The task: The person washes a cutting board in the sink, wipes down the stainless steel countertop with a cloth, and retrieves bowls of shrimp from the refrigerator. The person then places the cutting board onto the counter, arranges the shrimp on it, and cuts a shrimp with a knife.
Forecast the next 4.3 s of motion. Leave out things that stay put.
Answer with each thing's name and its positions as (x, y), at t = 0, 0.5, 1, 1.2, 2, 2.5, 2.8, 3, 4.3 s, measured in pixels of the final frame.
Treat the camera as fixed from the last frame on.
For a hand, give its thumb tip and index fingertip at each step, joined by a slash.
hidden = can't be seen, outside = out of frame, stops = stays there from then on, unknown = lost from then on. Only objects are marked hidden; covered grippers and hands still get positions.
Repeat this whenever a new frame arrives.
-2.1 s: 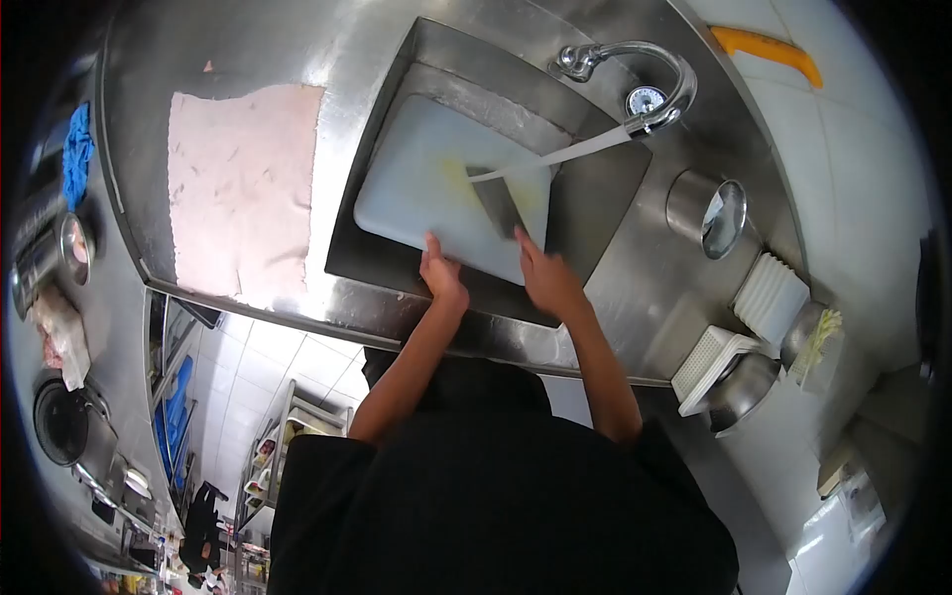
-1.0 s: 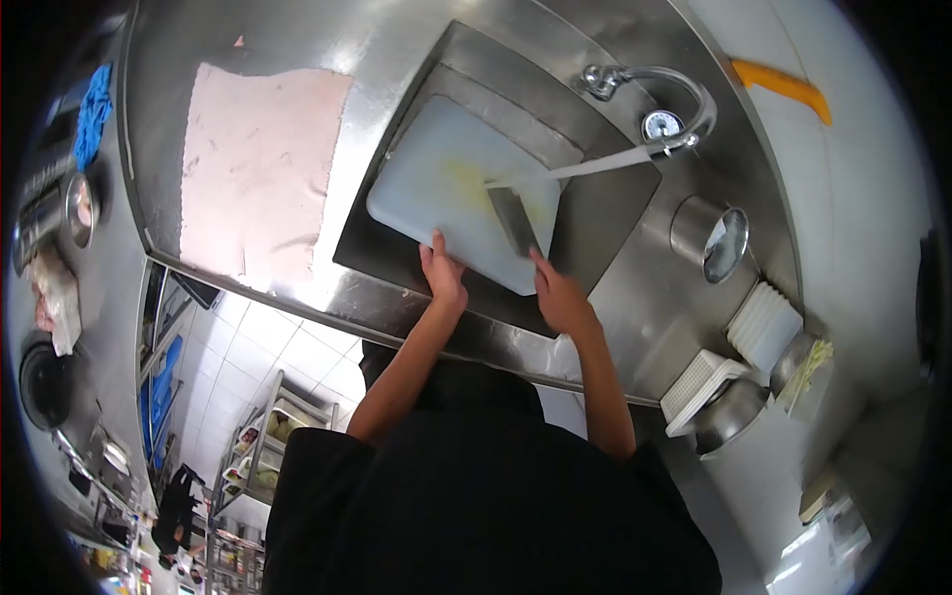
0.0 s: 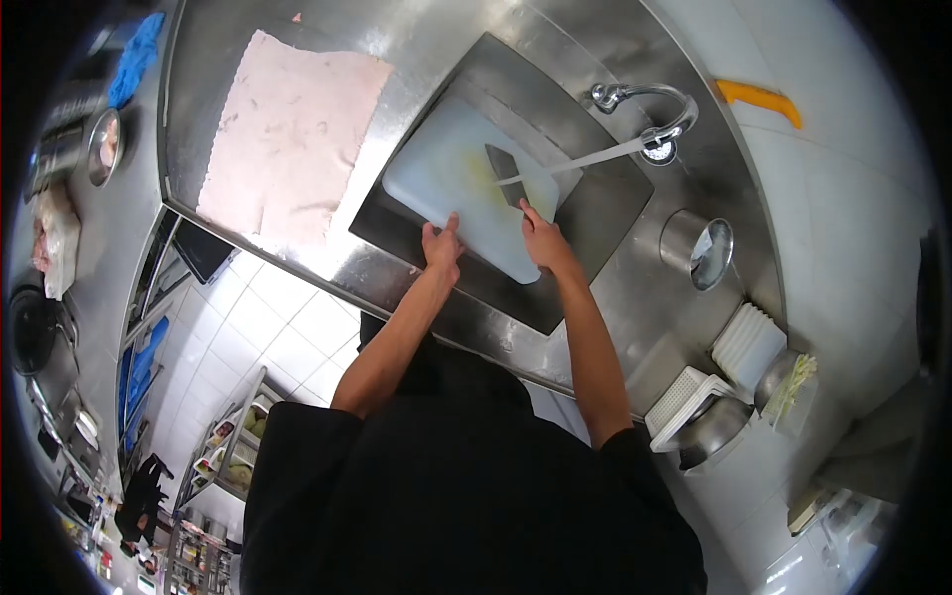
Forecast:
white cutting board with yellow stain: (472, 184) (489, 168) (474, 173) (469, 179) (470, 181) (474, 185) (477, 187) stops
cleaver with wooden handle: (509, 180) (531, 260) (495, 198) (488, 205) (500, 215) (517, 218) (537, 219) (534, 264) (480, 201)
left hand: (455, 213)/(447, 216) (463, 196)/(457, 194) (453, 212)/(444, 212) (447, 216)/(440, 216) (451, 221)/(442, 222) (453, 219)/(442, 221) (454, 223)/(443, 222) (453, 221)/(442, 221) (408, 202)/(437, 210)
right hand: (529, 226)/(527, 210) (561, 305)/(554, 281) (515, 249)/(513, 228) (512, 250)/(509, 229) (517, 267)/(517, 243) (526, 266)/(526, 243) (539, 266)/(542, 247) (543, 303)/(545, 282) (519, 244)/(507, 220)

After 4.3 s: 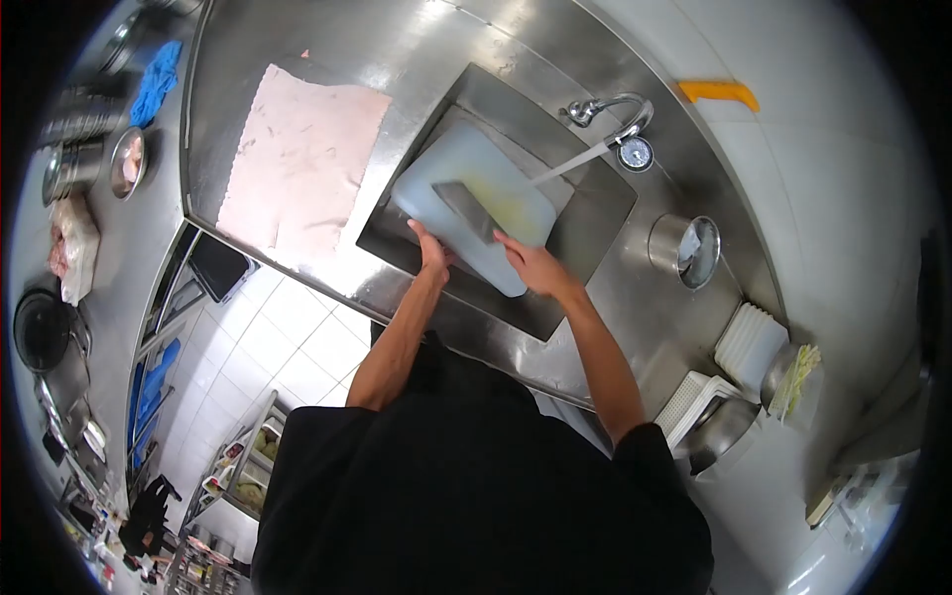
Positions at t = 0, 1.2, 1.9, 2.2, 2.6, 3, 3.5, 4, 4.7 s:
white cutting board with yellow stain: (476, 204) (506, 179) (522, 184) (496, 210) (510, 205) (512, 194) (471, 232) stops
cleaver with wooden handle: (473, 214) (575, 277) (760, 256) (606, 243) (668, 259) (798, 207) (727, 147) (746, 145) (746, 145)
left hand: (409, 219)/(437, 228) (508, 205)/(505, 211) (519, 188)/(519, 186) (492, 212)/(492, 208) (502, 217)/(506, 211) (504, 207)/(505, 205) (467, 243)/(465, 238) (461, 246)/(461, 239) (455, 245)/(450, 230)
right hand: (510, 252)/(498, 230) (593, 342)/(612, 321) (798, 325)/(805, 299) (660, 291)/(663, 268) (720, 315)/(726, 285) (842, 247)/(836, 222) (755, 162)/(750, 149) (569, 127)/(567, 117) (689, 230)/(704, 229)

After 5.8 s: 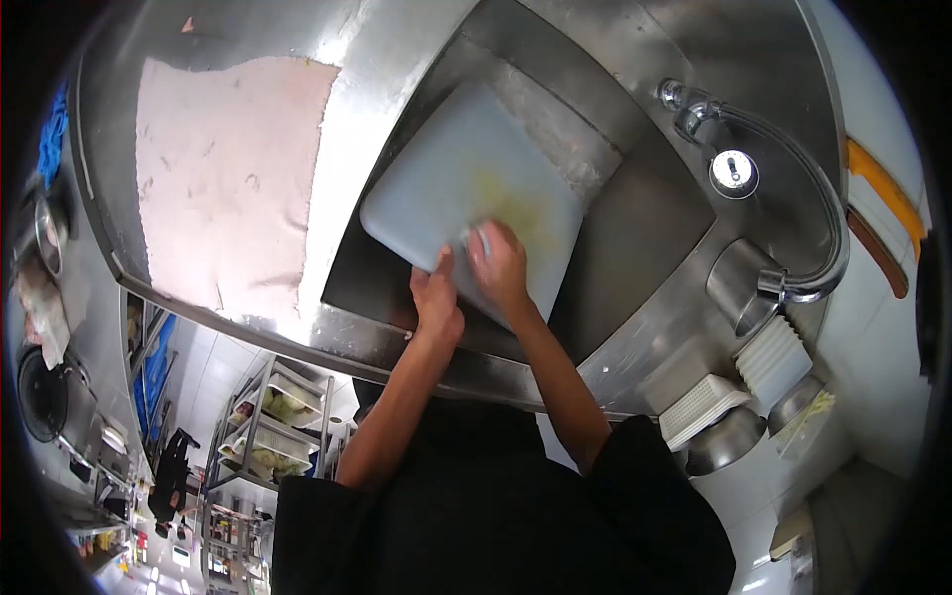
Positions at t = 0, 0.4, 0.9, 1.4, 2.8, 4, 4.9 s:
white cutting board with yellow stain: (476, 201) (475, 195) (472, 207) (478, 195) (501, 186) (496, 180) (497, 175)
soapy scouring pad: (479, 241) (464, 200) (481, 233) (414, 235) (575, 228) (552, 140) (481, 97)
left hand: (446, 247)/(437, 236) (446, 251)/(430, 238) (448, 257)/(435, 247) (444, 256)/(423, 246) (439, 224)/(448, 216) (436, 234)/(423, 239) (444, 240)/(428, 230)
right hand: (476, 232)/(484, 230) (466, 205)/(470, 204) (483, 221)/(487, 222) (415, 239)/(420, 223) (587, 181)/(567, 195) (538, 135)/(548, 151) (468, 95)/(477, 99)

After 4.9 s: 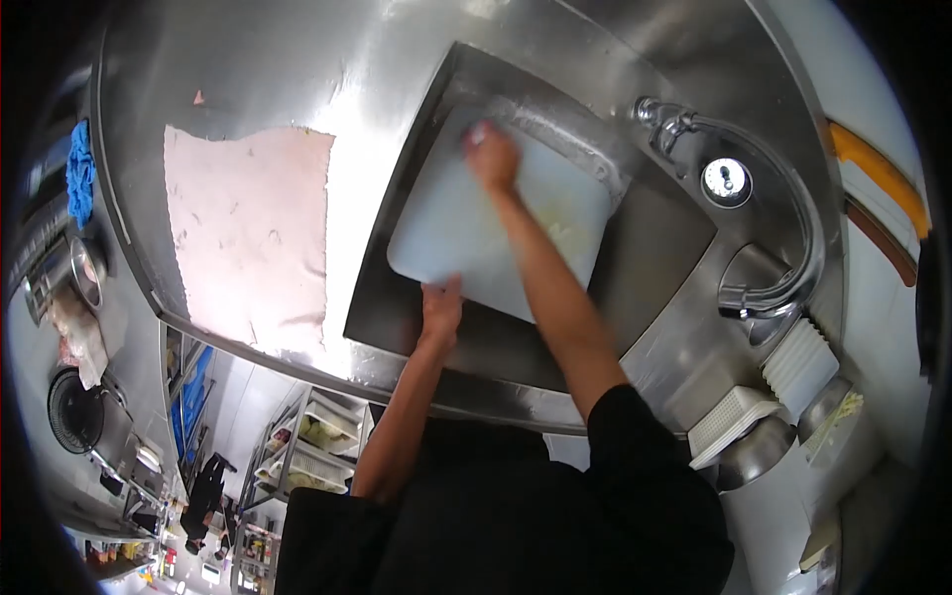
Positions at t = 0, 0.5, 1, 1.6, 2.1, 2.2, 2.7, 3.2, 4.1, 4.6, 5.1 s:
white cutting board with yellow stain: (501, 210) (502, 209) (502, 216) (517, 228) (541, 224) (542, 221) (559, 216) (547, 214) (576, 207) (525, 207) (559, 225)
chrome swivel faucet: (796, 186) (796, 186) (796, 186) (796, 186) (780, 170) (776, 163) (790, 186) (783, 163) (783, 184) (760, 189) (760, 189)
soapy scouring pad: (478, 137) (573, 200) (575, 178) (754, 330) (771, 303) stops
left hand: (455, 275)/(442, 266) (461, 266)/(443, 255) (455, 268)/(441, 259) (468, 266)/(454, 252) (501, 260)/(488, 246) (506, 260)/(491, 246) (557, 250)/(544, 239) (553, 253)/(555, 244) (604, 228)/(598, 222) (512, 209)/(531, 210) (555, 225)/(561, 214)
right hand: (466, 136)/(476, 138) (563, 193)/(580, 193) (562, 174)/(581, 172) (739, 331)/(747, 331) (718, 280)/(747, 250) (611, 216)/(619, 180) (824, 351)/(794, 286) (658, 245)/(620, 226) (736, 360)/(744, 298) (557, 175)/(507, 172) (666, 268)/(643, 235)

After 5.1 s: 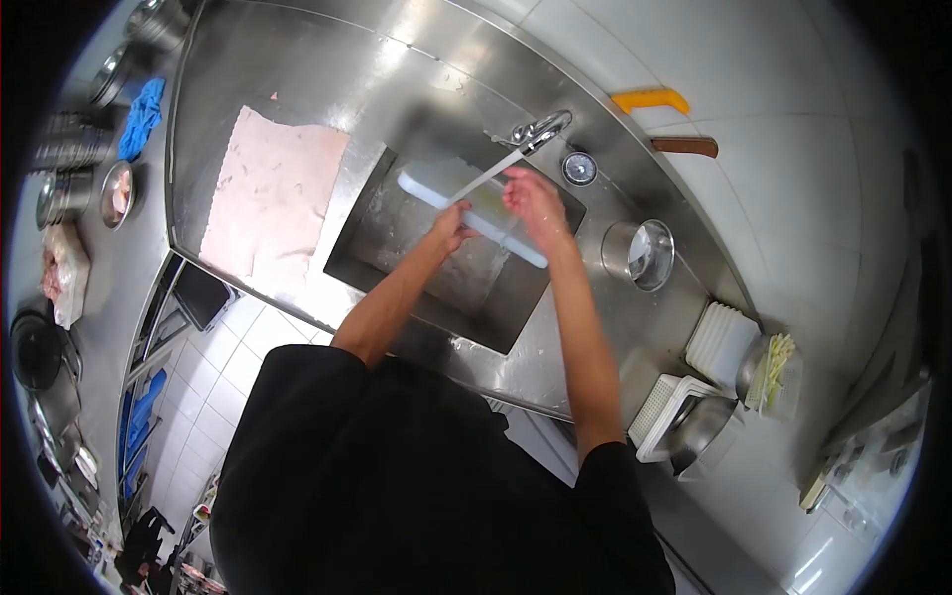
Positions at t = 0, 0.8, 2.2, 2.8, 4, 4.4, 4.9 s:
white cutting board with yellow stain: (472, 207) (468, 301) (538, 375) (536, 390) hidden (341, 283) (341, 283)
blue cloth: (141, 118) (141, 118) (141, 118) (141, 118) (186, 77) (418, 107) (225, 26)
left hand: (468, 203)/(474, 203) (429, 295)/(437, 288) (439, 327)/(440, 315) (249, 235)/(241, 224) (147, 263)/(150, 254) (167, 200)/(167, 187) (171, 199)/(171, 187)
right hand: (520, 180)/(508, 172) (545, 295)/(545, 305) (523, 442)/(520, 432) (534, 415)/(540, 415) (201, 91)/(189, 74) (403, 121)/(418, 102) (194, 51)/(207, 23)

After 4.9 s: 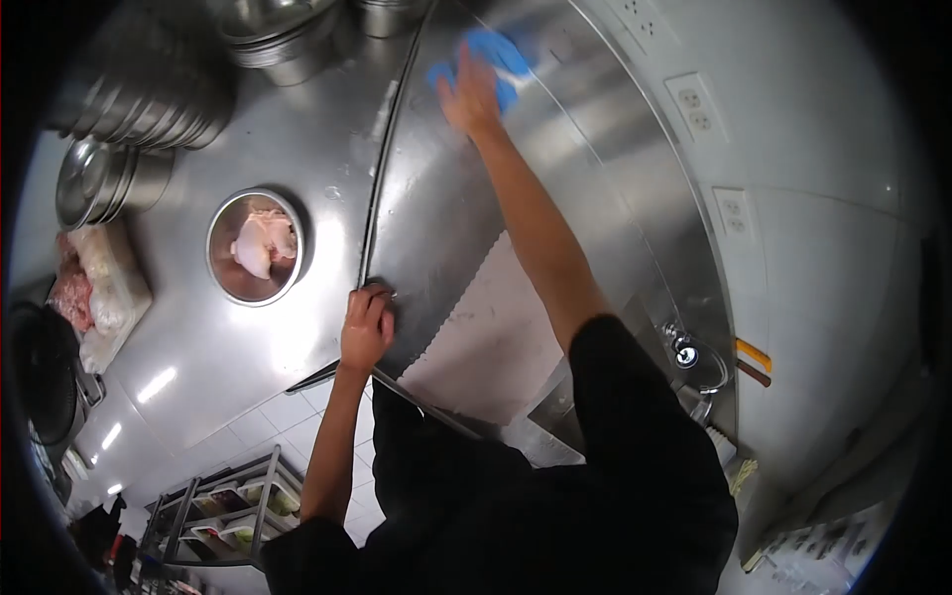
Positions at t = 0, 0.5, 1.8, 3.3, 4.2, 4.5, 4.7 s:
blue cloth: (483, 71) (623, 220) (472, 149) (669, 179) (485, 348) (591, 493) (567, 523)
left hand: (382, 311)/(388, 296) (384, 310)/(391, 296) (357, 302)/(356, 277) (363, 296)/(357, 271) (375, 303)/(370, 282) (433, 308)/(429, 284) (549, 368)/(549, 357)
right hand: (437, 79)/(467, 49) (618, 251)/(633, 233) (442, 151)/(454, 122) (664, 201)/(654, 181) (492, 356)/(493, 332) (618, 496)/(611, 486) (587, 535)/(581, 532)

